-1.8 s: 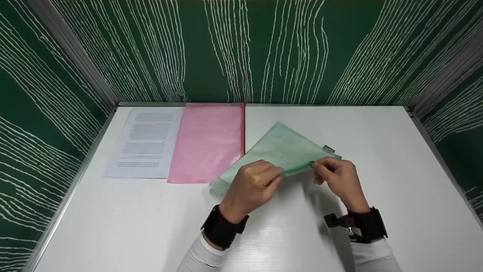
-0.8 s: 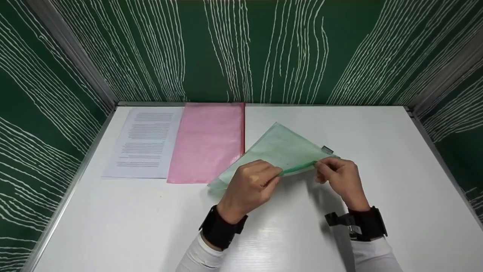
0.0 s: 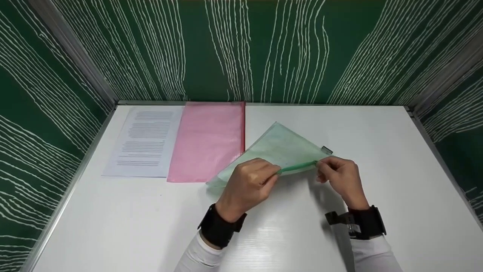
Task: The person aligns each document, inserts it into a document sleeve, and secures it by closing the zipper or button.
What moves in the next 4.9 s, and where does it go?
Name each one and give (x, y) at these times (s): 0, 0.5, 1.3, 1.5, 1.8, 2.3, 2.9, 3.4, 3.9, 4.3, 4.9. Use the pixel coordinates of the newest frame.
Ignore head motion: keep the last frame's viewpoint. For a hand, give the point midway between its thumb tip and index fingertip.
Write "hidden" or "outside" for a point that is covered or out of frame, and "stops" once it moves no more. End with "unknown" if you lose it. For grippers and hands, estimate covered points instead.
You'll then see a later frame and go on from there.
right hand: (327, 164) (328, 163) (330, 163) (330, 163) (333, 163) (334, 163) (335, 163) (337, 163) (338, 162) stops

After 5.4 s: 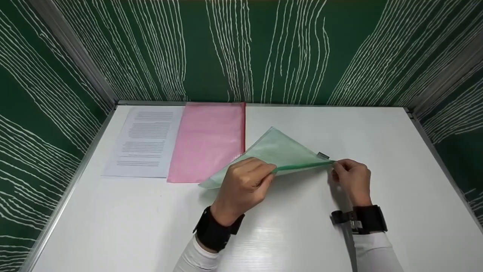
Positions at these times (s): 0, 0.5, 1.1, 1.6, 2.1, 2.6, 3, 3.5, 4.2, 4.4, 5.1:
green zippered document sleeve: (268, 158) (268, 158) (267, 158) (267, 159) (268, 159) (268, 159) (269, 159) (270, 160) (270, 161) (271, 161) (278, 170)
left hand: (283, 171) (283, 170) (282, 170) (281, 170) (281, 170) (281, 170) (281, 171) (283, 172) (284, 173) (285, 174) (306, 185)
right hand: (343, 163) (344, 163) (345, 163) (346, 163) (348, 164) (349, 164) (349, 164) (350, 165) (344, 161) (334, 166) (332, 166)

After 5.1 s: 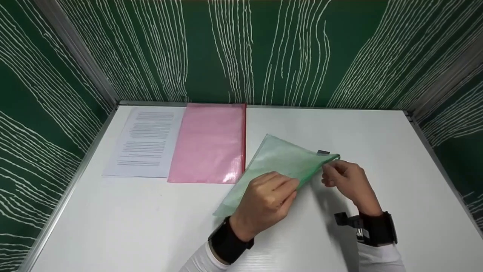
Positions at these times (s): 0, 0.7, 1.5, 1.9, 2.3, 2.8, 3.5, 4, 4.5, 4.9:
green zippered document sleeve: (278, 171) (282, 181) (312, 154) (317, 152) stops
left hand: (305, 186) (328, 214) (274, 164) (283, 169) (287, 167) (296, 164) (294, 170) (293, 178) (276, 171) (243, 167)
right hand: (332, 168) (325, 176) (357, 159) (361, 153) (360, 155) (366, 163) (372, 170) (370, 171) (366, 165) (319, 152)

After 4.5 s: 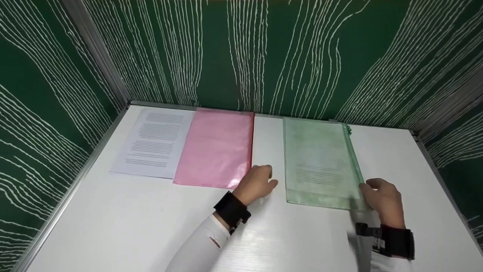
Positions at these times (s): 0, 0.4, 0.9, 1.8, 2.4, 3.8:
pink zippered document sleeve: (218, 147) (218, 147) (218, 147) (221, 150) (228, 157) (251, 160)
left hand: (282, 180) (249, 174) (253, 189) (253, 195) (258, 189) (221, 151)
right hand: (372, 181) (325, 165) (276, 176) (265, 180) (271, 173) (295, 163)

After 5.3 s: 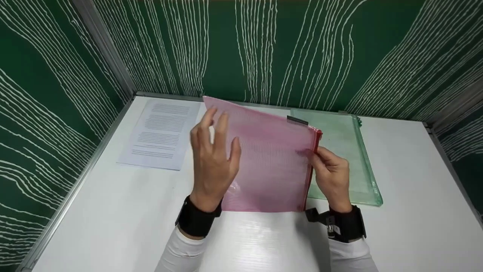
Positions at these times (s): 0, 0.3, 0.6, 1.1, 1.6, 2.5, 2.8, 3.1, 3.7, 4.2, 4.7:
pink zippered document sleeve: (261, 161) (260, 161) (257, 162) (248, 132) (242, 148) (246, 154) (246, 156) stops
left hand: (244, 123) (302, 121) (303, 121) (287, 140) (275, 163) (276, 171) (276, 173) (275, 174) (286, 176) stops
right hand: (316, 149) (312, 152) (307, 153) (301, 151) (291, 157) (289, 172) (288, 173) (287, 174) (286, 175) (291, 178) (291, 177)

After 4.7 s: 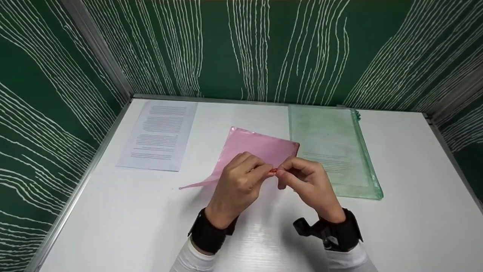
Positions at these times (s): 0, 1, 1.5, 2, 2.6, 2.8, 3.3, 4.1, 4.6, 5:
left hand: (282, 172) (283, 171) (282, 170) (280, 170) (279, 169) (278, 169) (277, 167) stops

